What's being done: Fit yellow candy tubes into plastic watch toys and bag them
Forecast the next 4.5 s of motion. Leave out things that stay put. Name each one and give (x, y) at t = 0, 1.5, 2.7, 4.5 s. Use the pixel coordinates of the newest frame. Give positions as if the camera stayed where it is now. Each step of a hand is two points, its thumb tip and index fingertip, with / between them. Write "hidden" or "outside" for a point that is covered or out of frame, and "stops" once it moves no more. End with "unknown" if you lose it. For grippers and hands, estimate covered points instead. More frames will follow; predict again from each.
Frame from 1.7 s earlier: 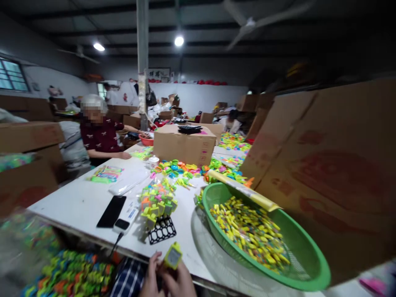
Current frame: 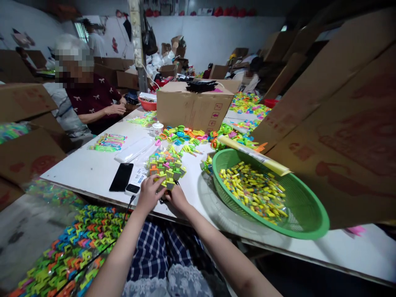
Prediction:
left hand: (163, 189)/(165, 180) (163, 189)/(162, 182) (160, 193)/(152, 184) (155, 196)/(155, 194)

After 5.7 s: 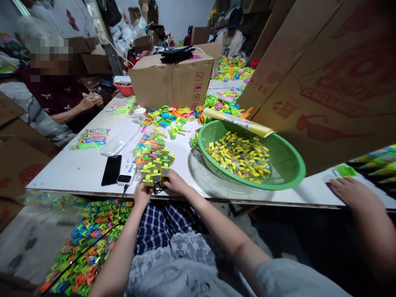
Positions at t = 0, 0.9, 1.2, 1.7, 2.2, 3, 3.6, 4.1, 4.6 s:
black rack filled with watch toys: (153, 163) (153, 163) (152, 163) (151, 172) (151, 171) (151, 169) (146, 163) (146, 161) (148, 160)
yellow watch toy with candy tube: (160, 134) (160, 134) (160, 134) (160, 134) (163, 147) (170, 178) hidden hidden hidden
left hand: (151, 185)/(152, 183) (150, 187)/(154, 184) (149, 188)/(152, 184) (143, 193)/(145, 193) (143, 194)/(145, 192) (145, 188)/(146, 188) (163, 180)/(167, 171) (162, 179)/(169, 170) (159, 178)/(167, 169)
right hand: (164, 180)/(157, 177) (161, 179)/(154, 180) (163, 181)/(157, 178) (179, 165)/(174, 165) unknown

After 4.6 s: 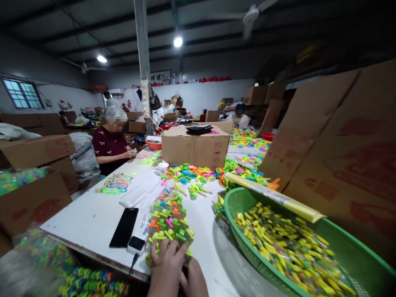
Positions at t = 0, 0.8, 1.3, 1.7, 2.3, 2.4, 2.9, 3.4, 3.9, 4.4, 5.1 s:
black rack filled with watch toys: (169, 223) (167, 234) (168, 236) (170, 233) (168, 241) (168, 241) (168, 241) (168, 241) (168, 241) (170, 234) (171, 233)
yellow watch toy with candy tube: hidden (180, 188) (180, 188) (180, 189) (195, 222) stops
green watch toy with candy tube: hidden hidden hidden hidden (210, 217) (211, 220) outside outside (211, 263) (195, 251) hidden
left hand: (177, 252)/(189, 241) (136, 296)/(136, 282) (152, 269)/(153, 267) (152, 273)/(154, 270) outside outside outside outside (147, 290)/(144, 279) (152, 267)/(154, 264) (152, 265)/(152, 274)
right hand: (178, 265)/(174, 258) (178, 267)/(176, 262) (200, 236)/(193, 229) (181, 198)/(182, 197) (212, 218)/(211, 213) (214, 222)/(213, 216) outside outside (198, 276)/(194, 267) (189, 269)/(186, 265) (186, 268)/(180, 262)

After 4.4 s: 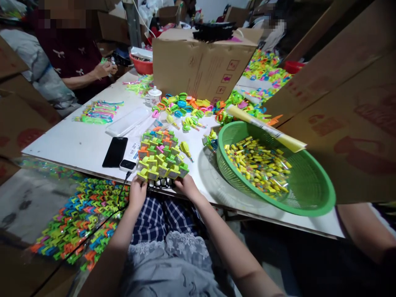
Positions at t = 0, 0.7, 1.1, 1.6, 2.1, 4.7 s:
yellow watch toy with candy tube: (186, 149) (186, 149) (187, 158) (184, 185) (166, 183) hidden
left hand: (145, 180)/(147, 178) (145, 179)/(145, 184) (154, 176)/(155, 176) (158, 178)/(162, 174) (157, 178)/(163, 175) unknown
right hand: (176, 181)/(173, 178) (173, 180)/(168, 177) (189, 160)/(190, 158) (176, 188)/(175, 184) (165, 188)/(162, 185) (195, 153)/(195, 152)

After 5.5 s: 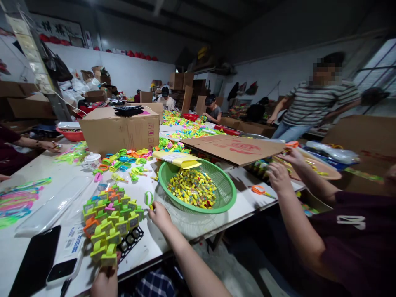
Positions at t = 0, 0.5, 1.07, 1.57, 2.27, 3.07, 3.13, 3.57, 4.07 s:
black rack filled with watch toys: (113, 224) (113, 225) (117, 213) (116, 212) (113, 209) (111, 210) (111, 210) (115, 212) (116, 213)
green watch toy with candy tube: (149, 200) (168, 229) (141, 231) (132, 230) hidden hidden hidden hidden hidden
left hand: (115, 259)/(115, 256) (114, 264)/(118, 262) (121, 252)/(125, 259) (122, 254)/(124, 261) (108, 250)/(107, 236) (114, 236)/(114, 226) (112, 238)/(113, 226) (125, 252)/(121, 246) (115, 261)/(120, 260)
right hand: (149, 209)/(150, 209) (160, 247)/(161, 245) (252, 172)/(243, 180) (184, 218)/(181, 222) (133, 247)/(128, 234) (120, 254)/(114, 244) (120, 254)/(113, 242) (134, 241)/(131, 236) (230, 197)/(227, 204)

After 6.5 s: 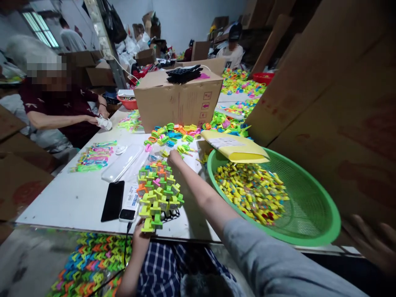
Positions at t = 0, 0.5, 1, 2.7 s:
yellow watch toy with candy tube: hidden (181, 146) (178, 208) hidden

